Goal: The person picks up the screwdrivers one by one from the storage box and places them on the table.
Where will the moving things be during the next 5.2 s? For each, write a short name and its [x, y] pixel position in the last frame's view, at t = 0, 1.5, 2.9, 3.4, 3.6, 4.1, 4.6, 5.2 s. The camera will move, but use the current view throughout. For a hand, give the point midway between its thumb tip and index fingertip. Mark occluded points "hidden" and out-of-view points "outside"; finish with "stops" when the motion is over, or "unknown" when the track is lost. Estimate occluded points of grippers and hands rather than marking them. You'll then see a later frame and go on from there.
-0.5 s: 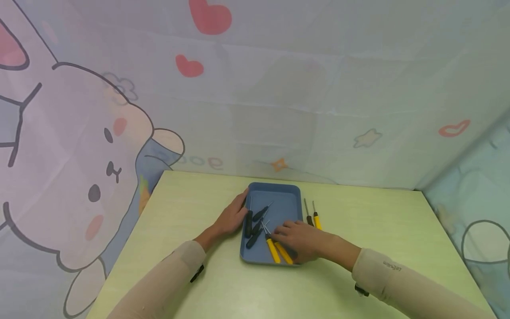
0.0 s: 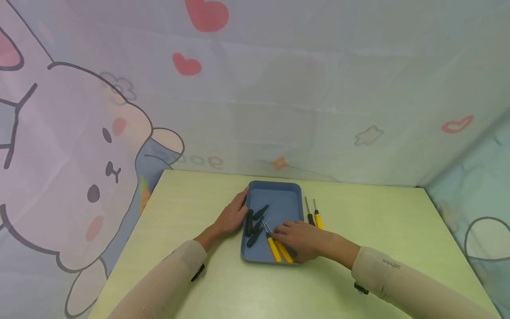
yellow-handled screwdriver: [283, 249] [282, 249] [284, 243] [284, 242] [284, 242] [284, 243] [284, 244] [290, 231]
right hand: [278, 243] [277, 242] [278, 236] [279, 236] [279, 236] [280, 237] [279, 239] [286, 225]

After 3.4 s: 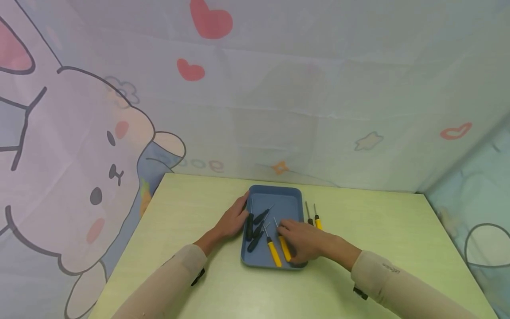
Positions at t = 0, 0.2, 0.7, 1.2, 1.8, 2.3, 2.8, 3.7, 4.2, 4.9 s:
yellow-handled screwdriver: [284, 246] [284, 246] [285, 247] [285, 248] [291, 235] [299, 228] [306, 226] [317, 222] [321, 220] [326, 221]
right hand: [279, 240] [279, 240] [280, 241] [279, 243] [286, 229] [293, 224] [300, 222] [310, 218] [314, 216] [319, 218]

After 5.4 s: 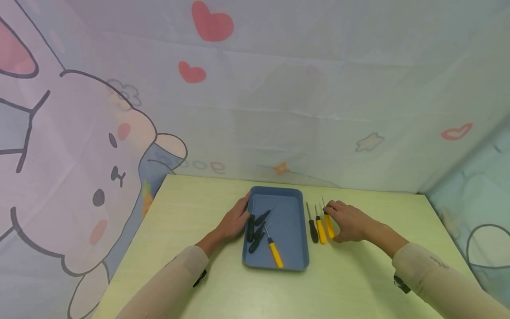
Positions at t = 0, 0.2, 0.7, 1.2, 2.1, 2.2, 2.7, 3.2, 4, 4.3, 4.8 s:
right hand: [322, 221] [322, 222] [322, 226] [322, 227] [320, 221] [318, 219] [307, 219] [299, 223] [286, 234] [281, 235] [275, 241]

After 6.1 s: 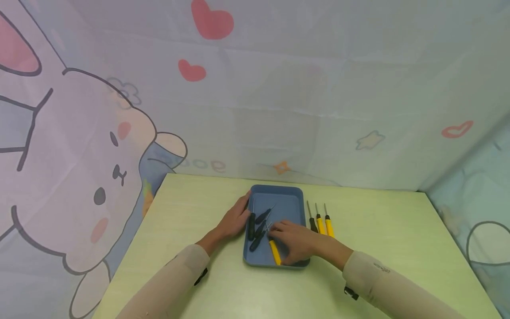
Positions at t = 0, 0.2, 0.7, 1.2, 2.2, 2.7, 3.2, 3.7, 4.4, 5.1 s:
yellow-handled screwdriver: [275, 251] [275, 251] [274, 250] [274, 250] [272, 247] [274, 242] [280, 234] [286, 230] [296, 223] [303, 222]
right hand: [271, 243] [271, 243] [270, 243] [269, 243] [267, 241] [269, 237] [275, 229] [280, 225] [290, 218] [297, 218]

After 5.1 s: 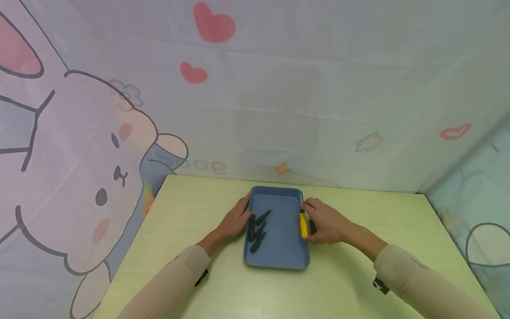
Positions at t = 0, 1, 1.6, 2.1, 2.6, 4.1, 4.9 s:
yellow-handled screwdriver: [304, 223] [310, 223] [316, 227] [322, 228] [327, 228] [336, 229] [337, 229]
right hand: [297, 219] [304, 220] [310, 222] [315, 224] [320, 223] [327, 223] [330, 224]

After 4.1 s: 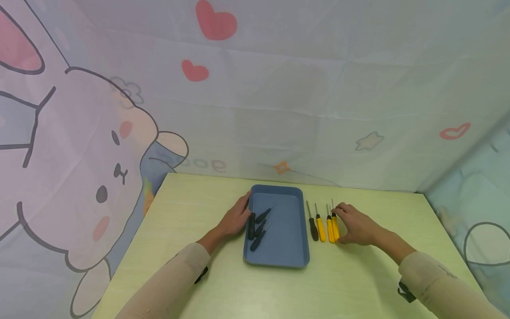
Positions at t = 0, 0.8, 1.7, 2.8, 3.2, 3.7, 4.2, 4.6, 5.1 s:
right hand: [327, 222] [329, 223] [330, 225] [330, 224] [328, 218] [321, 212] [313, 209] [309, 207] [304, 207]

